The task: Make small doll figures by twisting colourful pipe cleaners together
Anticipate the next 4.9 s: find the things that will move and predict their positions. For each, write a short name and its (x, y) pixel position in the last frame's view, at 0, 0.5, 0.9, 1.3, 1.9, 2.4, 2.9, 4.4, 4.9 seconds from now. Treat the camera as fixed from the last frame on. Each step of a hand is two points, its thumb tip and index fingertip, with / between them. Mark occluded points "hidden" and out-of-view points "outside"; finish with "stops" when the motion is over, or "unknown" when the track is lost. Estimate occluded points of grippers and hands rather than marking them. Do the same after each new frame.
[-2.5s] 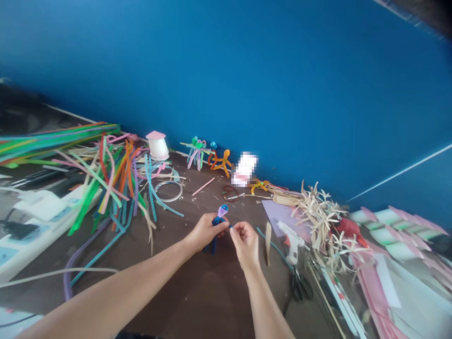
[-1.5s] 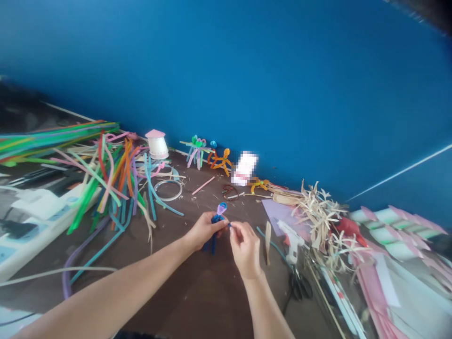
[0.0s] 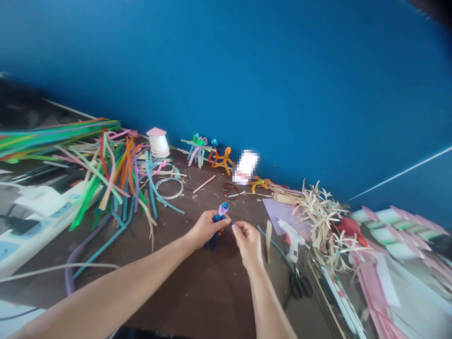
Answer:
left hand: (232, 220)/(229, 222) (232, 224)/(230, 226) (232, 223)/(229, 226) (231, 219)/(228, 221) (232, 225)/(230, 227) (232, 223)/(230, 223) (222, 212)/(230, 211) (226, 210)/(227, 210) (226, 213)/(230, 213)
right hand: (233, 225)/(231, 228) (233, 227)/(235, 234) (235, 227)/(235, 233) (234, 226)/(232, 229) (233, 229)/(235, 235) (236, 224)/(236, 231) (243, 218)/(238, 219) (230, 227)/(226, 235) (235, 223)/(230, 229)

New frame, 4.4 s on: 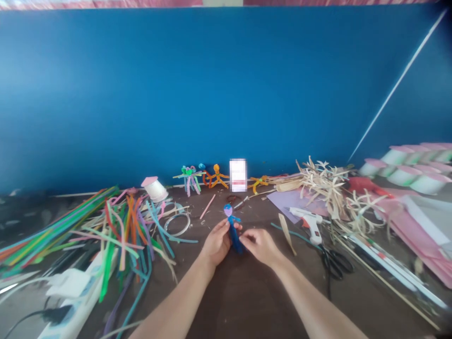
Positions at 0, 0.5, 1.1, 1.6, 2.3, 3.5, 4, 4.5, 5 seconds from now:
dark blue pipe cleaner doll with purple head: (232, 227) (230, 231) (237, 234) (234, 231) (235, 234) (235, 234) (235, 235) (234, 234) (232, 237)
light blue pipe cleaner: (295, 234) (295, 234) (295, 234) (284, 231) (289, 188) (268, 222) (271, 223) (271, 224) (266, 230)
left hand: (232, 222)/(233, 222) (233, 224)/(237, 223) (241, 228)/(243, 233) (237, 225)/(238, 225) (237, 227)/(238, 224) (238, 229)/(236, 233) (237, 229)/(234, 230) (237, 228)/(234, 231) (234, 233)/(234, 232)
right hand: (242, 236)/(243, 245) (246, 231)/(244, 238) (248, 226)/(246, 229) (283, 226)/(279, 228) (293, 176)/(292, 177) (245, 228)/(245, 232) (245, 228)/(244, 232) (244, 228)/(244, 233) (242, 231)/(240, 235)

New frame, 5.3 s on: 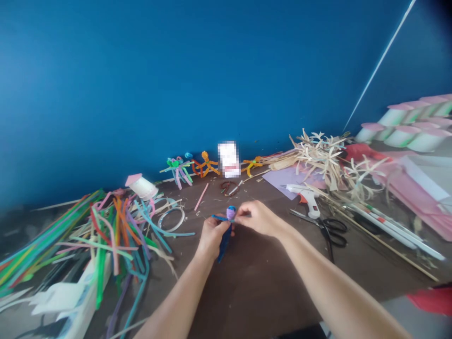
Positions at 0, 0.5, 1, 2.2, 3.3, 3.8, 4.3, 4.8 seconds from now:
dark blue pipe cleaner doll with purple head: (227, 228) (229, 229) (226, 228) (221, 221) (223, 222) stops
light blue pipe cleaner: (247, 216) (247, 215) (239, 218) (247, 223) (233, 218) (235, 216) (251, 227) (253, 235)
left hand: (231, 222)/(230, 221) (232, 222)/(230, 222) (227, 219)/(225, 221) (222, 214)/(221, 213) (226, 217)/(225, 215) (229, 218)/(230, 214) (225, 216)/(226, 214) (229, 216)/(231, 214)
right hand: (236, 218)/(236, 222) (236, 218)/(237, 223) (235, 217)/(236, 218) (228, 225)/(221, 224) (232, 218)/(238, 223) (235, 217)/(237, 224) (265, 199)/(263, 201) (301, 202)/(308, 205)

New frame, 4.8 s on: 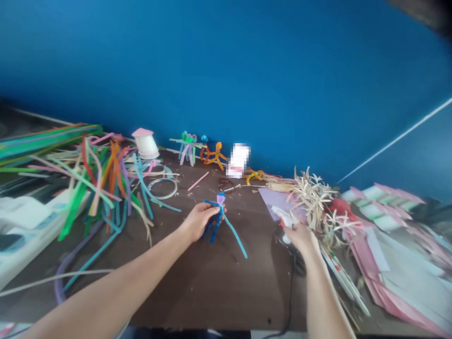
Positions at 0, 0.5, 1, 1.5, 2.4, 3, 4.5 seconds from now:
dark blue pipe cleaner doll with purple head: (218, 213) (216, 213) (218, 213) (217, 212) (218, 213) (223, 222) (223, 223)
light blue pipe cleaner: (237, 235) (234, 229) (233, 225) (237, 231) (236, 229) (244, 246) (247, 248)
white hot glue gun: (287, 221) (246, 222) (242, 220) (263, 213) (288, 220) stops
left hand: (222, 209)/(224, 209) (221, 207)/(221, 212) (221, 209)/(221, 214) (220, 208)/(223, 210) (222, 207)/(222, 207) (226, 221)/(228, 211) (229, 222)/(230, 210)
right hand: (283, 226)/(288, 231) (245, 235)/(246, 225) (241, 232)/(245, 219) (258, 223)/(260, 222) (229, 205)/(228, 208) (225, 215)/(223, 217) (221, 216)/(218, 218)

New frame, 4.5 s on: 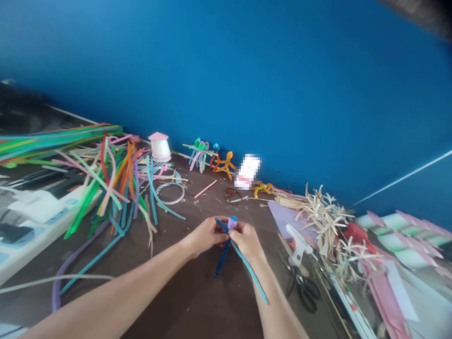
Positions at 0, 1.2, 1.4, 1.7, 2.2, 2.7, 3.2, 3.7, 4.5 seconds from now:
dark blue pipe cleaner doll with purple head: (228, 237) (219, 224) (219, 224) (220, 225) (221, 229) (221, 232) (220, 226) (219, 225) (221, 230)
light blue pipe cleaner: (251, 270) (238, 248) (238, 249) (240, 249) (243, 243) (248, 250) (246, 253) (237, 259) (254, 219)
left hand: (234, 238)/(236, 224) (225, 215)/(220, 218) (225, 217)/(221, 219) (225, 219)/(223, 220) (224, 225)/(226, 224) (229, 225)/(226, 226) (227, 220)/(224, 223) (224, 220)/(226, 220) (230, 226)/(230, 230)
right hand: (227, 230)/(223, 231) (225, 230)/(222, 230) (226, 231)/(221, 229) (228, 230)/(222, 229) (235, 225)/(230, 227) (234, 227)/(235, 233) (228, 230)/(227, 236) (221, 229)/(218, 237) (247, 220)/(230, 221)

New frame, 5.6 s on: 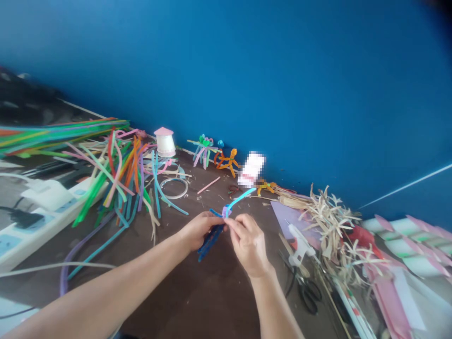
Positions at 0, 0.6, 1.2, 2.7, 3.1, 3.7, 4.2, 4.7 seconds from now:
dark blue pipe cleaner doll with purple head: (218, 227) (219, 227) (221, 226) (222, 224) (225, 225) (223, 224) (224, 221) (220, 215)
light blue pipe cleaner: (241, 198) (246, 197) (249, 223) (251, 231) (229, 205) (234, 218) (222, 255) (229, 244)
right hand: (235, 225)/(224, 219) (234, 225)/(225, 218) (235, 224)/(229, 223) (233, 225)/(230, 223) (236, 222)/(237, 233) (237, 223)/(234, 217) (236, 220)/(234, 231) (231, 221)/(231, 211)

